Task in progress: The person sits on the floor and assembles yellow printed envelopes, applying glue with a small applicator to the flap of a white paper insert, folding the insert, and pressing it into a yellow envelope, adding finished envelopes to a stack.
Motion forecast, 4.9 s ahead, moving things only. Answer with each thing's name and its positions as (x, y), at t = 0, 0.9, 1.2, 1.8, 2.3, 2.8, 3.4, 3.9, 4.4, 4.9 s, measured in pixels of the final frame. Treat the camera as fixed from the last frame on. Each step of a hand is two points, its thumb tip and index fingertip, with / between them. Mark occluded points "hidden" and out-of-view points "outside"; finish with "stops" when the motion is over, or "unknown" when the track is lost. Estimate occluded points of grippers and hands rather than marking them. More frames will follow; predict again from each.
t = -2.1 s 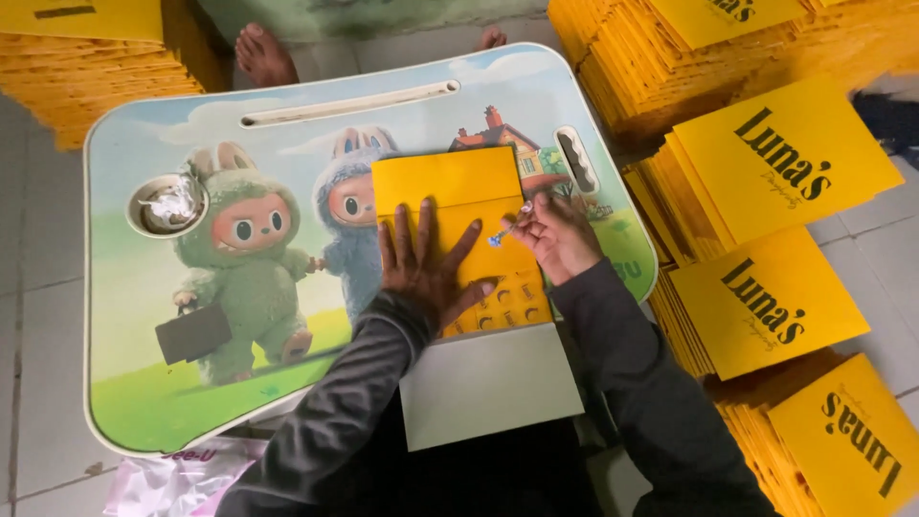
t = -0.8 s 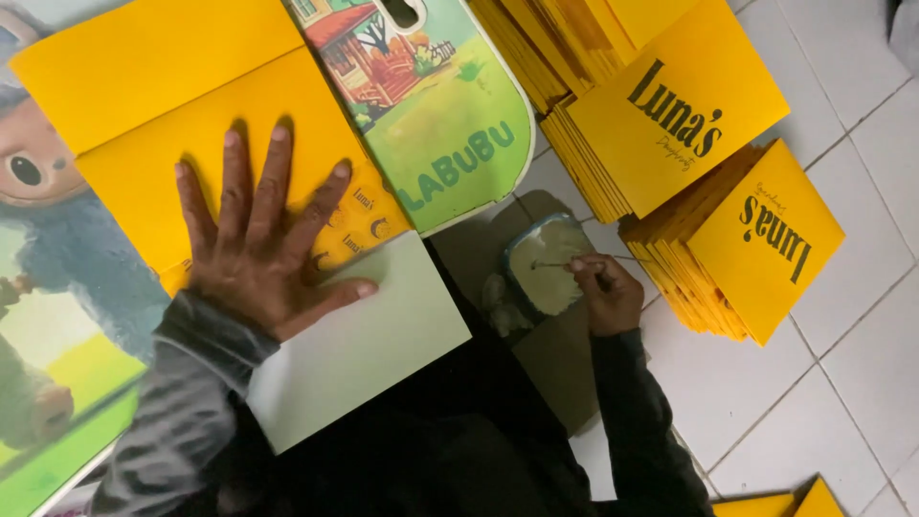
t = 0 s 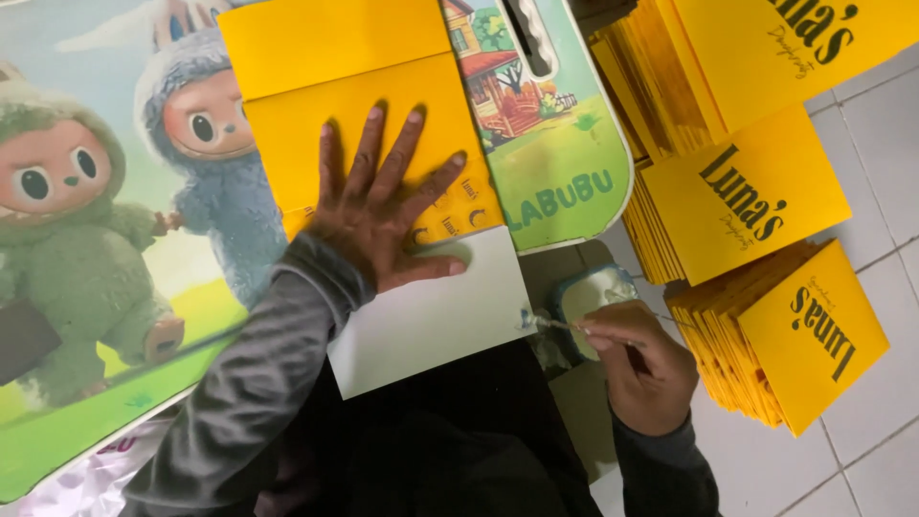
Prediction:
yellow Luna's paper envelope: (381, 187) (378, 183) (379, 181) (378, 180) (367, 179) (368, 178) (368, 177) (371, 166) (374, 174) (392, 166)
thin glue applicator stick: (563, 325) (538, 252) (550, 305) (457, 362) (462, 356) (503, 340) (638, 317) (603, 310) (604, 330) (398, 364)
left hand: (461, 275)/(461, 162) (463, 274)/(463, 163) (463, 270)/(463, 160) (465, 262)/(455, 151) (468, 249)/(444, 141) (470, 251)/(446, 142) (467, 250)/(446, 143) (474, 241)/(447, 132) (477, 243)/(447, 133) (426, 277)/(450, 156)
right hand: (593, 335)/(590, 332) (561, 260)/(560, 252) (570, 307)/(571, 302) (476, 377)/(480, 374) (491, 387)/(486, 378) (523, 378)/(520, 369) (658, 332)/(657, 326) (600, 314)/(606, 309) (633, 336)/(627, 348) (436, 360)/(434, 352)

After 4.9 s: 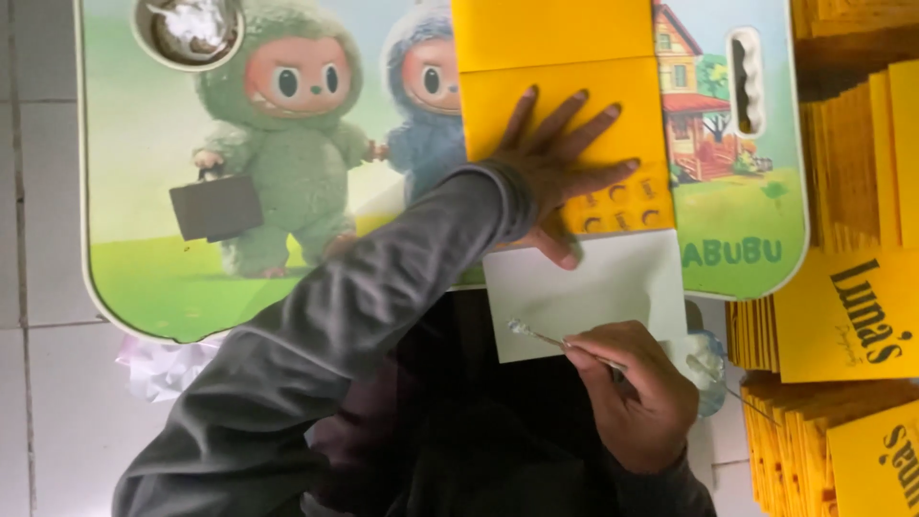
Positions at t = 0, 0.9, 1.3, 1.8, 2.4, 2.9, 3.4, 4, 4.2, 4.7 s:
yellow Luna's paper envelope: (570, 158) (567, 159) (566, 165) (568, 165) (551, 169) (562, 166) (567, 164) (564, 107) (590, 100) (577, 117)
thin glue applicator stick: (556, 343) (522, 279) (538, 367) (536, 380) (733, 406) (697, 432) stops
crumpled white tissue: (623, 372) (623, 372) (623, 372) (623, 372) (623, 372) (623, 372) (623, 372) (630, 376) (631, 377) (657, 157)
left hand: (560, 272)/(629, 167) (555, 264)/(630, 166) (556, 269)/(630, 165) (555, 274)/(634, 169) (547, 268)/(618, 171) (563, 267)/(625, 167) (605, 184)/(617, 148) (578, 190)/(652, 159) (624, 214)/(661, 196) (647, 295)/(679, 213)
right hand: (569, 353)/(576, 344) (529, 291)/(530, 279) (547, 385)/(555, 376) (537, 403)/(547, 395) (742, 431)/(751, 422) (705, 478)/(733, 467) (547, 350)/(566, 331) (633, 374)/(631, 345) (626, 390)/(623, 368) (664, 160)/(652, 143)

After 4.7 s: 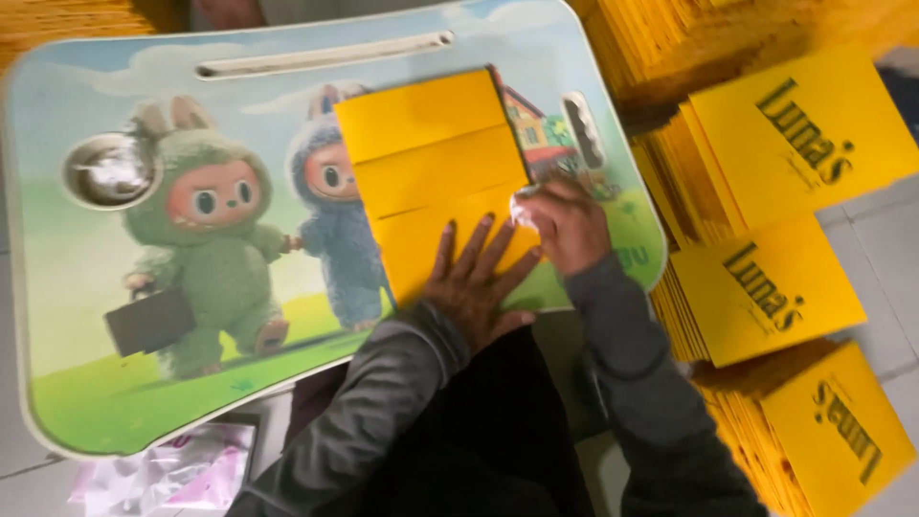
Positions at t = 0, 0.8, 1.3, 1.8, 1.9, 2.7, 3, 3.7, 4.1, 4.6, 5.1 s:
yellow Luna's paper envelope: (445, 194) (439, 174) (447, 180) (443, 184) (443, 181) (422, 192) (429, 194) (437, 190) (659, 292) outside (806, 413)
crumpled white tissue: (524, 208) (388, 256) (403, 183) (509, 175) (504, 168) (354, 228) (563, 175) (542, 376) hidden hidden hidden
left hand: (539, 317)/(542, 248) (479, 247)/(499, 235) (517, 267)/(511, 253) (514, 264)/(530, 244) (513, 264)/(530, 244) (507, 261)/(520, 242) (510, 266)/(528, 245) (514, 248)/(530, 221) unknown
right hand: (530, 209)/(517, 199) (377, 237)/(381, 234) (398, 187)/(401, 179) (513, 168)/(509, 166) (503, 161)/(503, 161) (350, 225)/(356, 219) (562, 176)/(567, 173) (545, 378)/(545, 362) (579, 395)/(578, 360) (869, 466)/(913, 481) (793, 454)/(825, 463)

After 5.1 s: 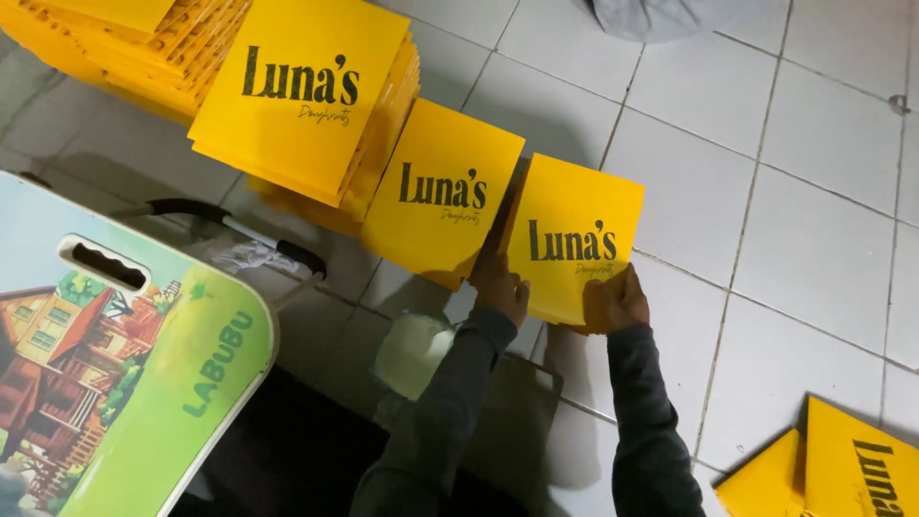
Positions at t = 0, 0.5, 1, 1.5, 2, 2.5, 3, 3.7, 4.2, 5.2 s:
yellow Luna's paper envelope: (445, 190) (446, 192) (486, 177) outside outside outside outside (39, 495) (116, 485) (113, 492)
grey cardboard square: (510, 416) (510, 416) (510, 416) (510, 416) (510, 416) (510, 416) (510, 416) (510, 416) (510, 416) (543, 420)
left hand: (526, 278)/(512, 257) (390, 244)/(356, 221) (422, 274)/(394, 242) outside outside outside outside outside outside/(45, 498) outside
right hand: (597, 277)/(624, 258) (452, 260)/(486, 231) (504, 277)/(518, 255) outside (131, 486)/(138, 467) outside outside/(165, 446) (344, 475)/(324, 428) (549, 428)/(592, 392) (624, 419)/(628, 409)

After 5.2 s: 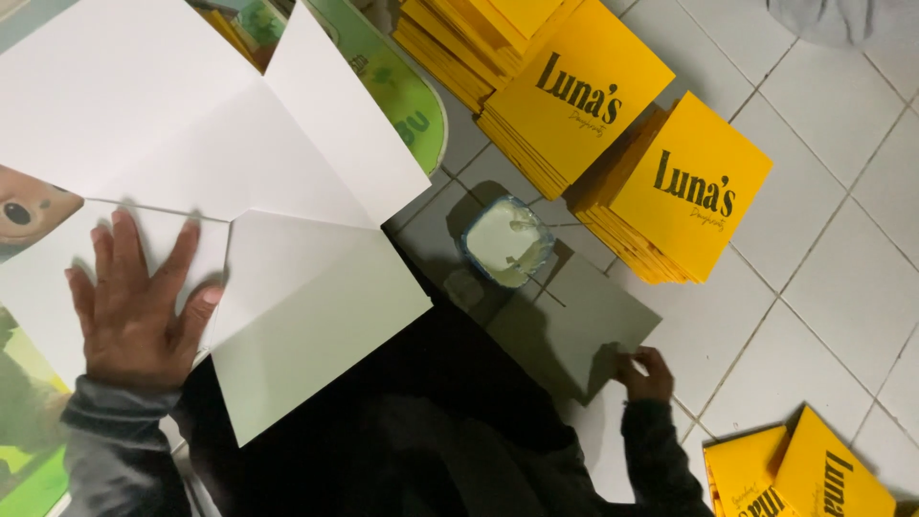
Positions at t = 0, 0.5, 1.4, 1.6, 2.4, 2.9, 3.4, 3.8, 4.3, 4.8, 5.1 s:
yellow Luna's paper envelope: (230, 215) (181, 245) (207, 219) (209, 219) (209, 223) (218, 217) (212, 218) (205, 218) (193, 210) (199, 199) (201, 199)
grey cardboard square: (582, 323) (226, 289) (61, 241) (70, 239) (97, 231) (103, 234) (117, 222) (136, 214) (193, 207) (199, 200) (201, 200)
left hand: (215, 292)/(185, 230) (55, 311)/(56, 271) (167, 287)/(117, 237) (171, 287)/(121, 239) (178, 289)/(120, 240) (212, 264)/(183, 209) (291, 213)/(242, 153) (291, 210)/(273, 141) (303, 206)/(284, 136) stops
right hand: (622, 360)/(629, 354) (350, 171)/(307, 135) (273, 194)/(223, 143) (269, 190)/(223, 140) (277, 189)/(233, 147) (284, 190)/(236, 143) (316, 187)/(262, 63) (414, 186)/(389, 126) (544, 309)/(547, 288) (536, 300)/(532, 293) (560, 294)/(545, 291)

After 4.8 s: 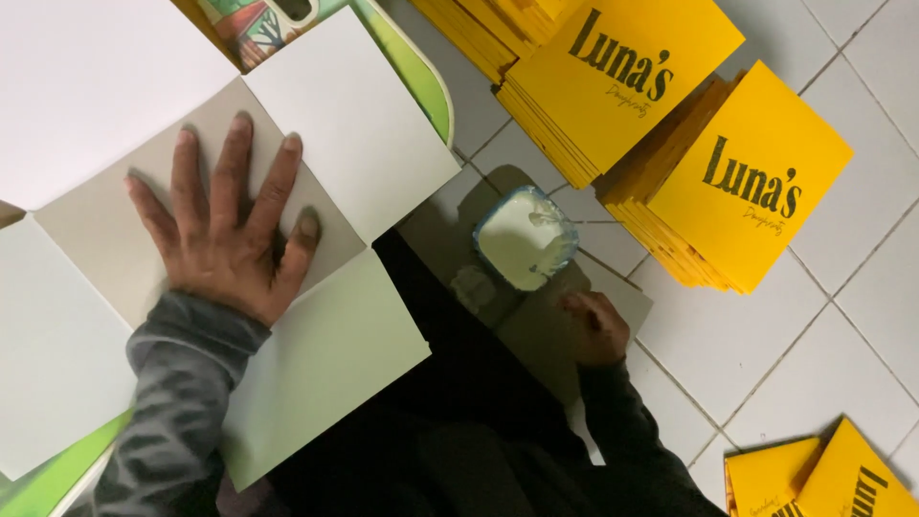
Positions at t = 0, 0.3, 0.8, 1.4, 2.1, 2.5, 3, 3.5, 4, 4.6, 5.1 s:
thin glue applicator stick: (563, 292) (571, 283) (568, 258) (541, 240) (544, 235) (425, 221) (389, 240) (415, 206) (327, 27) (359, 72) (443, 185)
left hand: (313, 217)/(294, 138) (315, 216)/(295, 137) (316, 218)/(295, 136) (324, 222)/(289, 138) (330, 220)/(312, 143) (334, 222)/(313, 148) stops
right hand: (573, 303)/(569, 295) (600, 291)/(583, 287) (589, 271)/(583, 259) (555, 241)/(552, 235) (599, 225)/(591, 223) (486, 210)/(480, 199) (467, 226)/(457, 216) (484, 215)/(469, 202) (390, 41)/(369, 28) (422, 66)/(408, 65) (518, 164)/(506, 158)

